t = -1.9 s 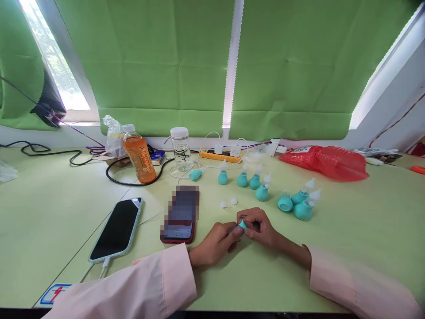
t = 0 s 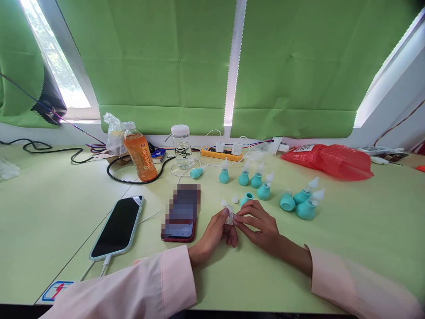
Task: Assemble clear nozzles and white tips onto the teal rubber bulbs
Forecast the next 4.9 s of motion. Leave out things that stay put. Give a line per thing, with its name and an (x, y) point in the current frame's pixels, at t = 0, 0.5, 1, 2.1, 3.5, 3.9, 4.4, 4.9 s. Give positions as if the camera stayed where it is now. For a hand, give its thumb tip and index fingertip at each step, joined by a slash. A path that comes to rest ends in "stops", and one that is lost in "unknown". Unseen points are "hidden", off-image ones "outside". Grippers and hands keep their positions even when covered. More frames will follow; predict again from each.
teal rubber bulb: (196, 174) (196, 174) (196, 174) (196, 174) (200, 172) (215, 176) (241, 221) (245, 232)
clear plastic nozzle: (229, 218) (230, 218) (229, 215) (230, 213) (232, 210) stops
clear plastic nozzle: (204, 170) (204, 170) (204, 170) (204, 170) hidden (222, 165) (243, 221) (228, 226)
left hand: (227, 208)/(234, 226) (227, 208)/(235, 223) (227, 208)/(240, 228) (197, 234)/(177, 193) (202, 177)/(200, 165) (220, 183)/(214, 170) (241, 232)/(235, 207) (238, 224)/(233, 226)
right hand: (238, 222)/(234, 221) (237, 222)/(232, 216) (237, 221)/(233, 217) (236, 216)/(231, 212) (234, 217)/(234, 220) (239, 215)/(241, 205) (239, 227)/(233, 220) (235, 232)/(232, 229)

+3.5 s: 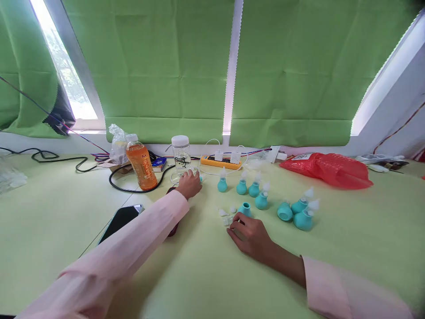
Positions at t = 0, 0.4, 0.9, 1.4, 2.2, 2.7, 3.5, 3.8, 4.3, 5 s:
teal rubber bulb: (199, 181) (211, 186) (236, 232) (240, 242) (236, 248) (238, 252) (236, 225) (243, 230) (241, 239) (240, 240)
clear plastic nozzle: hidden (219, 175) (238, 232) (225, 237) (224, 244) (221, 235) (219, 216) (222, 218) (223, 224) (222, 226)
left hand: (200, 186)/(199, 174) (217, 193)/(212, 180) (236, 242)/(231, 217) (234, 234)/(229, 237) (230, 226)/(217, 245) (224, 216)/(220, 238) (226, 218)/(223, 214) (227, 224)/(226, 215) (229, 228)/(230, 219) (224, 231)/(230, 224)
right hand: (231, 227)/(232, 230) (236, 225)/(237, 215) (235, 238)/(229, 230) (231, 243)/(228, 240) (225, 252)/(230, 253) (227, 254)/(232, 250) (237, 227)/(235, 219) (235, 227)/(232, 222) (234, 228)/(229, 226) (232, 231)/(227, 231)

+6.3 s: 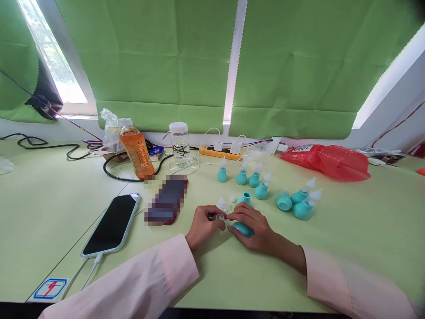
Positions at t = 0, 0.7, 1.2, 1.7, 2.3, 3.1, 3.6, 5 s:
clear plastic nozzle: (222, 219) (221, 230) (220, 232) (220, 230) (222, 229) (220, 217) (216, 215) hidden
left hand: (222, 224)/(227, 222) (220, 226)/(225, 228) (219, 226)/(225, 230) (220, 226)/(225, 227) (220, 224)/(225, 226) (221, 222)/(226, 219) (216, 221)/(224, 217) (235, 240)/(242, 229)
right hand: (231, 227)/(227, 221) (230, 231)/(223, 226) (230, 231)/(224, 230) (230, 230)/(225, 230) (229, 226)/(226, 228) (231, 222)/(229, 225) (233, 221)/(231, 224) (240, 214)/(236, 211)

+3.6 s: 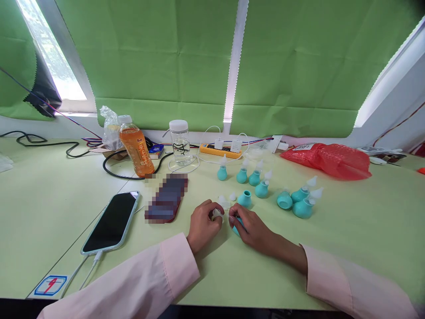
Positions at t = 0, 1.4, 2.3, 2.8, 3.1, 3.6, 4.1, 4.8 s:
teal rubber bulb: (245, 199) (245, 199) (245, 199) (245, 199) (245, 199) (245, 199) (245, 199) (236, 184)
teal rubber bulb: (238, 227) (242, 230) (239, 215) (231, 211) (230, 209) (230, 213) (208, 182) (202, 187)
clear plastic nozzle: (216, 214) hidden (220, 209) (217, 206) stops
left hand: (216, 219)/(225, 215) (235, 238)/(242, 227) (224, 209)/(226, 205) (219, 210)/(224, 202) (216, 208)/(221, 200) (222, 219)/(231, 201) (210, 191)/(207, 181) (205, 198)/(202, 177)
right hand: (233, 219)/(231, 222) (241, 212)/(236, 209) (237, 226)/(236, 209) (232, 221)/(229, 201) (233, 218)/(230, 202) (232, 225)/(232, 205) (240, 209)/(247, 192) (233, 189)/(236, 176)

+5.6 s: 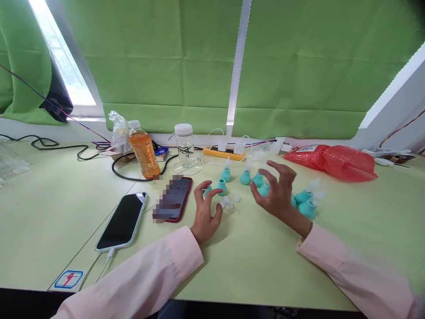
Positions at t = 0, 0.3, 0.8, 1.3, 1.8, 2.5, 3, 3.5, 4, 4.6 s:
teal rubber bulb: (264, 189) (265, 191) (255, 211) (255, 220) (251, 219) (250, 219) (253, 211) (255, 221) (252, 229) (251, 231)
clear plastic nozzle: (269, 183) (269, 183) (244, 206) (242, 216) (241, 216) (240, 214) (243, 204) (244, 211) (239, 213) (238, 215)
white silicone tip: (271, 177) (270, 177) (237, 203) (236, 214) (235, 212) (233, 212) (228, 210) (224, 208) hidden hidden
left hand: (219, 205)/(223, 193) (222, 210)/(229, 202) (229, 214)/(231, 204) (235, 217)/(238, 209) (235, 216)/(234, 212) (234, 215)/(232, 216) (226, 212)/(229, 207) (225, 213)/(231, 200) (235, 216)/(240, 210) (234, 216)/(236, 217)
right hand: (254, 184)/(257, 172) (261, 192)/(274, 173) (254, 213)/(244, 204) (253, 221)/(241, 213) (243, 221)/(237, 212) (240, 219)/(238, 212) (245, 209)/(242, 201) (247, 218)/(243, 207) (243, 217)/(238, 208) (241, 218)/(238, 210)

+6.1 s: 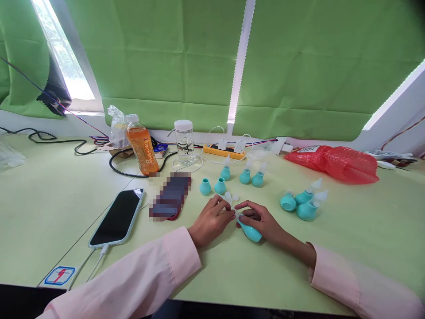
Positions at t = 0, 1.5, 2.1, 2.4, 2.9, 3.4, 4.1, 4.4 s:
teal rubber bulb: (250, 230) (249, 225) (251, 225) (258, 223) (247, 181) (235, 184) stops
teal rubber bulb with nozzle: (258, 179) (258, 179) (258, 179) (258, 179) (258, 179) (258, 179) (255, 183) (242, 229)
clear plastic nozzle: (236, 214) (229, 220) (232, 224) (239, 226) (228, 214) (227, 212) (225, 209) hidden
left hand: (234, 216)/(236, 216) (238, 219)/(225, 227) (239, 221)/(227, 234) (240, 221)/(231, 233) (230, 221)/(233, 209) (228, 219)/(232, 206) (229, 211)/(228, 207) (231, 211)/(225, 218)
right hand: (239, 216)/(236, 210) (238, 233)/(237, 218) (243, 233)/(236, 223) (256, 218)/(246, 220) (243, 178)/(247, 173) (242, 176)/(244, 165) (250, 181)/(257, 162) (235, 231)/(230, 221)

